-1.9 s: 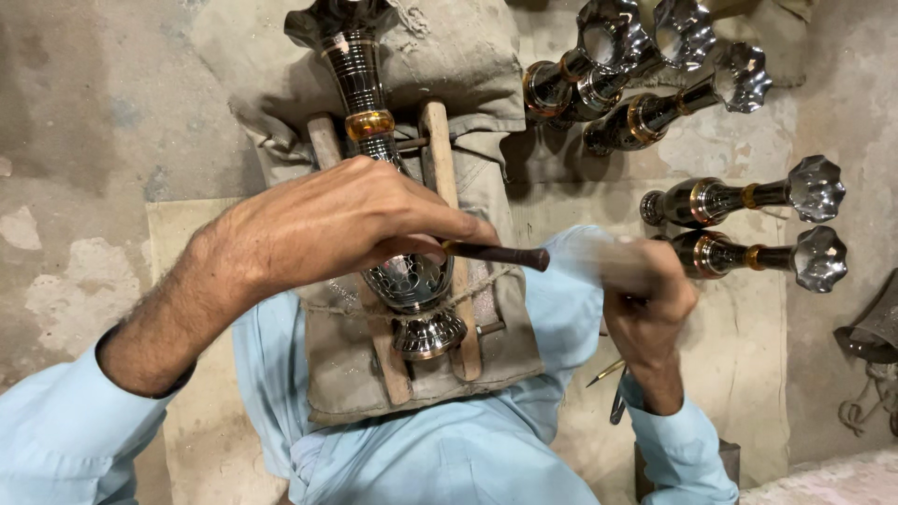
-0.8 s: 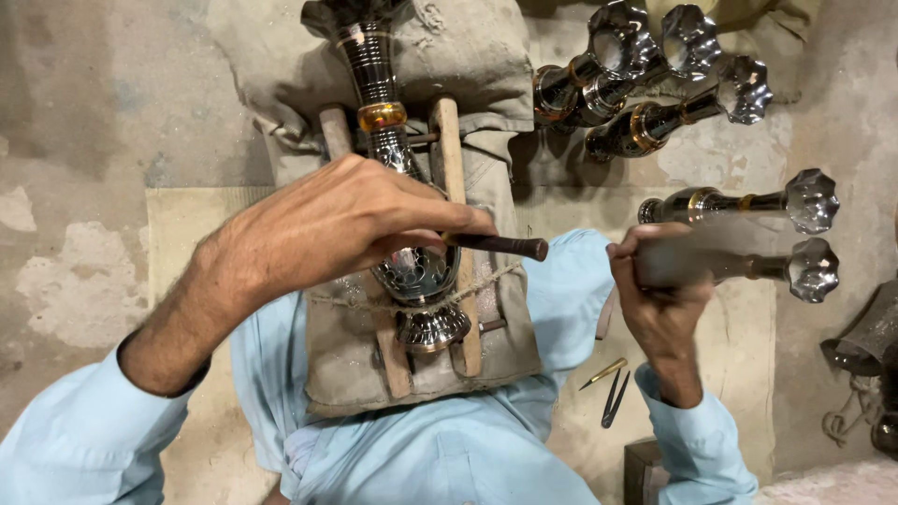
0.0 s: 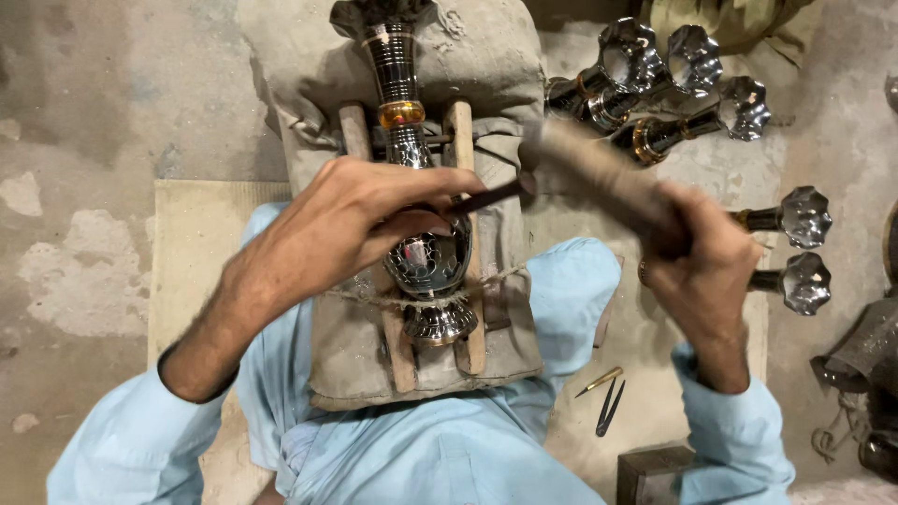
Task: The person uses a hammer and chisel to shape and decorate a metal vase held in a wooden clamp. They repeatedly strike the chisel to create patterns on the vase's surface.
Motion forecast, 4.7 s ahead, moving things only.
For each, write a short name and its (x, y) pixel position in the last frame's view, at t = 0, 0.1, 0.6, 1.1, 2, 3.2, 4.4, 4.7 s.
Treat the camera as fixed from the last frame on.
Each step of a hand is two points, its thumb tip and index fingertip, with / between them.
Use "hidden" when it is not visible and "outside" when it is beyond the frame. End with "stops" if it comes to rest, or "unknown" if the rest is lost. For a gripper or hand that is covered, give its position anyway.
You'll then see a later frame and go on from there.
dark metal chisel: (488, 198) (478, 190) (449, 164) (405, 150) (482, 190) (469, 175) (417, 225) (435, 232)
flat wooden mallet stick: (624, 194) (702, 159) (728, 79) (716, 57) (632, 197) (657, 171) (610, 226) (635, 223)
left hand: (437, 231)/(477, 177) (433, 230)/(467, 174) (436, 215)/(442, 152) (432, 200)/(404, 135) (447, 233)/(478, 175) (446, 226)/(461, 165) (439, 245)/(443, 174) (445, 251)/(461, 184)
right hand: (653, 227)/(665, 191) (646, 213)/(686, 177) (689, 156)/(718, 79) (678, 108)/(652, 10) (670, 254)/(665, 179) (712, 225)/(717, 145) (661, 281)/(636, 203) (672, 256)/(645, 198)

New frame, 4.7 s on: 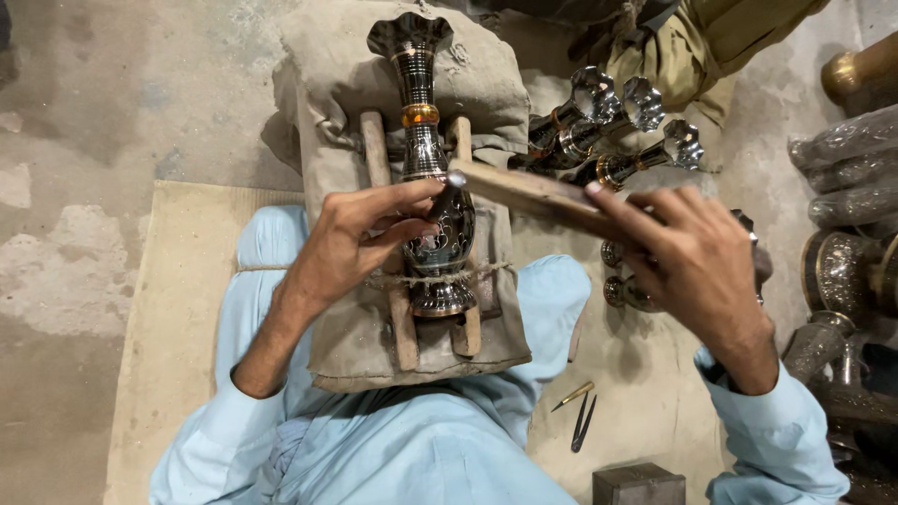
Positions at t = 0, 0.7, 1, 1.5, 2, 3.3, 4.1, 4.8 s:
dark metal chisel: (443, 201) (435, 185) (421, 183) (435, 191) (435, 182) (406, 171) (378, 198) (364, 209)
flat wooden mallet stick: (589, 213) (618, 181) (620, 201) (590, 178) (618, 209) (620, 186) (577, 130) (551, 132)
left hand: (450, 220)/(468, 158) (447, 208)/(445, 147) (450, 204)/(434, 142) (450, 207)/(456, 149) (451, 207)/(452, 139) (437, 200)/(402, 126) (418, 203)/(374, 162) (410, 205)/(350, 162)
right hand: (618, 241)/(596, 189) (647, 208)/(632, 152) (638, 214)/(604, 167) (643, 198)/(616, 145) (640, 233)/(602, 174) (646, 209)/(590, 151) (579, 119)/(509, 82) (547, 127)/(451, 84)

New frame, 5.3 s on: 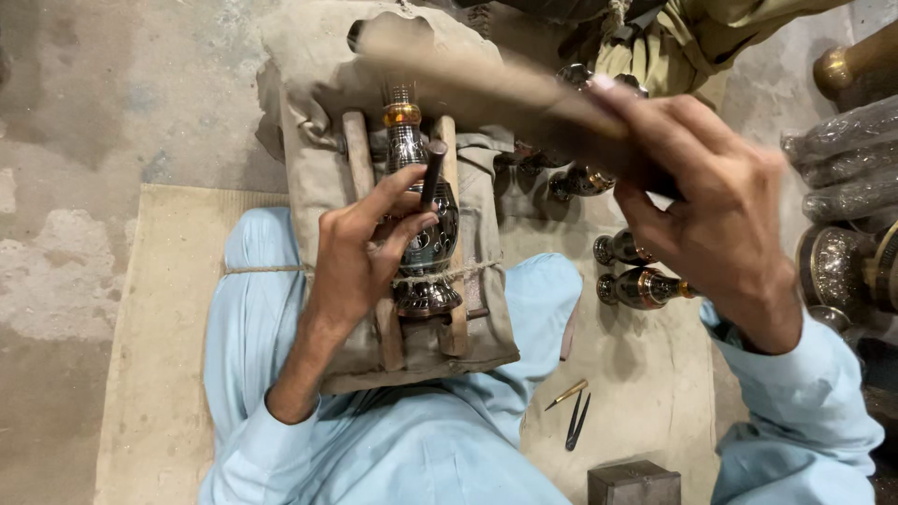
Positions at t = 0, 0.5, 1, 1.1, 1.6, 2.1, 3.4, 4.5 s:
dark metal chisel: (431, 177) (368, 195) (364, 197) (343, 216) (342, 207) (343, 223) (347, 234) (381, 218)
flat wooden mallet stick: (568, 123) (579, 143) (579, 151) (576, 159) (566, 185) (561, 173) (540, 178) (503, 176)
left hand: (426, 217)/(419, 169) (405, 219)/(362, 181) (401, 225)/(362, 190) (383, 221)/(355, 204) (388, 233)/(333, 191) (389, 232)/(339, 212) (389, 242)/(349, 217) (406, 232)/(369, 195)
right hand: (626, 158)/(610, 77) (585, 143)/(547, 107) (564, 147)/(477, 103) (594, 149)/(530, 99) (596, 224)/(590, 148) (576, 215)/(566, 137) (428, 183)/(372, 145) (543, 178)/(507, 130)

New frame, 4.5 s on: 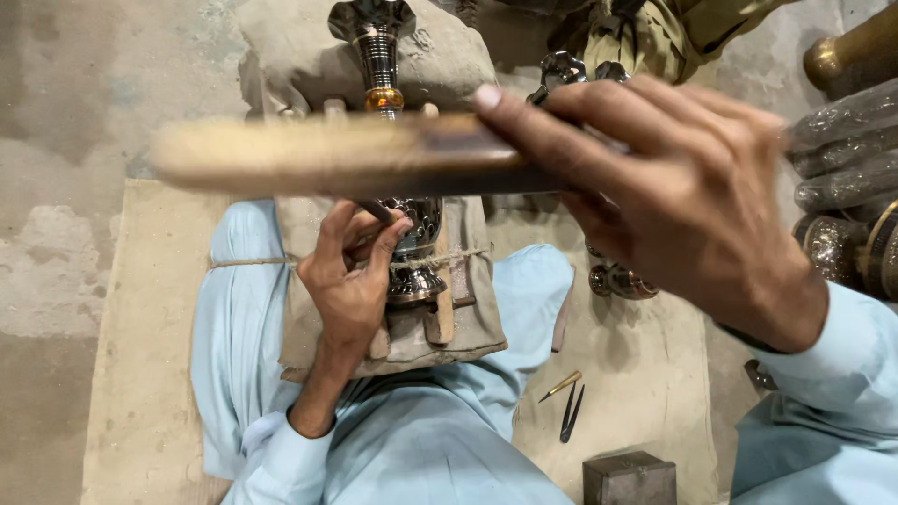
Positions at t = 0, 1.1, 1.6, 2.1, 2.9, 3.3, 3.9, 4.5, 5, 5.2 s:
dark metal chisel: (373, 209) (372, 201) (379, 197) (391, 185) (445, 199) (450, 212) (462, 239) (450, 240) (447, 206) (435, 191)
flat wooden mallet stick: (484, 154) (520, 156) (536, 157) (541, 135) (546, 220) (520, 248) (512, 300) (486, 306) (498, 289) (510, 272)
left hand: (400, 223)/(360, 186) (402, 209)/(368, 165) (410, 201)/(372, 152) (408, 211)/(382, 163) (418, 227)/(444, 181) (421, 238)/(459, 197) (421, 247)/(462, 228) (382, 231)/(454, 221) (415, 227)/(446, 191) (413, 226)/(431, 178)
right hand: (526, 156)/(484, 104) (568, 157)/(539, 110) (588, 158)/(574, 105) (604, 173)/(608, 111) (556, 263)/(577, 206) (539, 277)/(556, 236) (486, 354)/(530, 313) (466, 357)/(493, 326) (487, 339)/(507, 311) (477, 337)/(500, 313)

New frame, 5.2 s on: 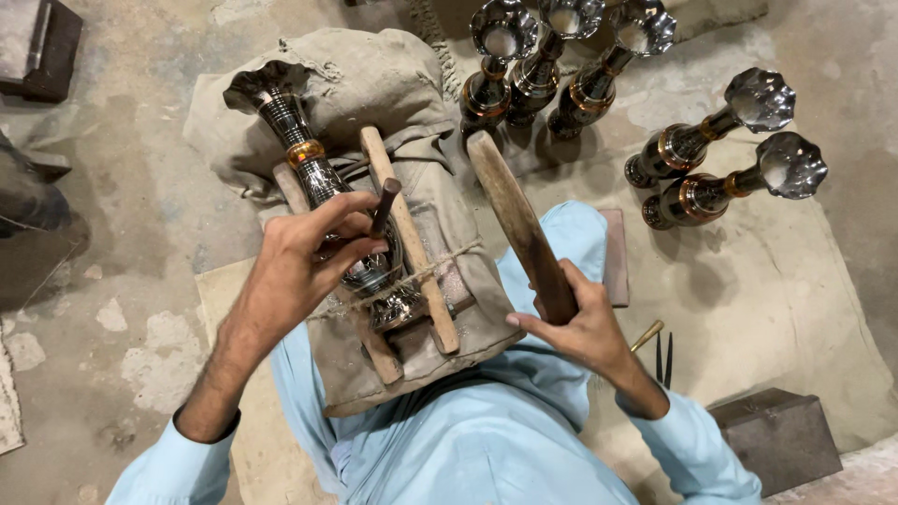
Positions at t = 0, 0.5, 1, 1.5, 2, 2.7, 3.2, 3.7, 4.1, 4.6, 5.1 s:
dark metal chisel: (383, 209) (391, 210) (398, 219) (414, 232) (414, 231) (429, 247) (402, 209) (373, 197) (369, 202) (315, 219) (317, 216)
flat wooden mallet stick: (529, 241) (477, 192) (502, 199) (542, 244) (512, 266) (530, 260) (538, 197) (461, 140) (440, 139) (447, 173) (342, 121)
left hand: (377, 250)/(372, 200) (376, 252)/(381, 201) (376, 259)/(390, 208) (380, 265)/(404, 220) (382, 260)/(409, 222) (384, 254)/(416, 234) (373, 247)/(388, 196) (368, 237)/(357, 187) (361, 245)/(353, 203) (350, 237)/(305, 211) (352, 240)/(312, 212)
right hand: (513, 321)/(534, 287) (515, 248)/(523, 206) (511, 259)/(528, 223) (509, 284)/(529, 259) (510, 319)/(526, 302) (513, 309)/(534, 290) (526, 257)/(546, 225) (534, 177)/(513, 115) (504, 193)/(459, 126) (515, 167)/(448, 138) (455, 125)/(383, 72)

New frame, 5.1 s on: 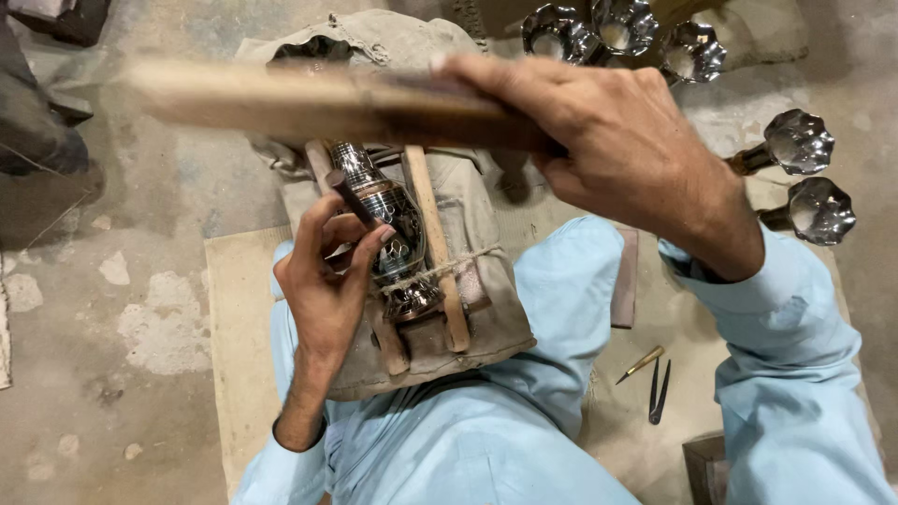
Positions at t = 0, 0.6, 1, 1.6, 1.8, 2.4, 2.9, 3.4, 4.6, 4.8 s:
dark metal chisel: (352, 201) (346, 193) (355, 191) (386, 183) (392, 177) (419, 190) (446, 211) (452, 215) (434, 196) (434, 198)
flat wooden mallet stick: (400, 109) (374, 48) (396, 106) (527, 80) (480, 111) (486, 160) (519, 209) (509, 263) (587, 149) (526, 182)
left hand: (384, 229)/(349, 196) (381, 223)/(339, 191) (383, 225)/(345, 186) (395, 225)/(379, 176) (395, 226)/(379, 177) (410, 230)/(413, 185) (419, 244)/(445, 195) (412, 242)/(453, 201) (409, 232)/(425, 180) (409, 236)/(426, 186)
right hand: (513, 128)/(453, 65) (518, 116)/(442, 27) (509, 137)/(449, 59) (585, 140)/(550, 52) (560, 142)/(527, 72) (561, 185)/(538, 134) (563, 247)/(562, 209) (544, 295)/(529, 248) (569, 216)/(605, 166) (582, 207)/(565, 159)

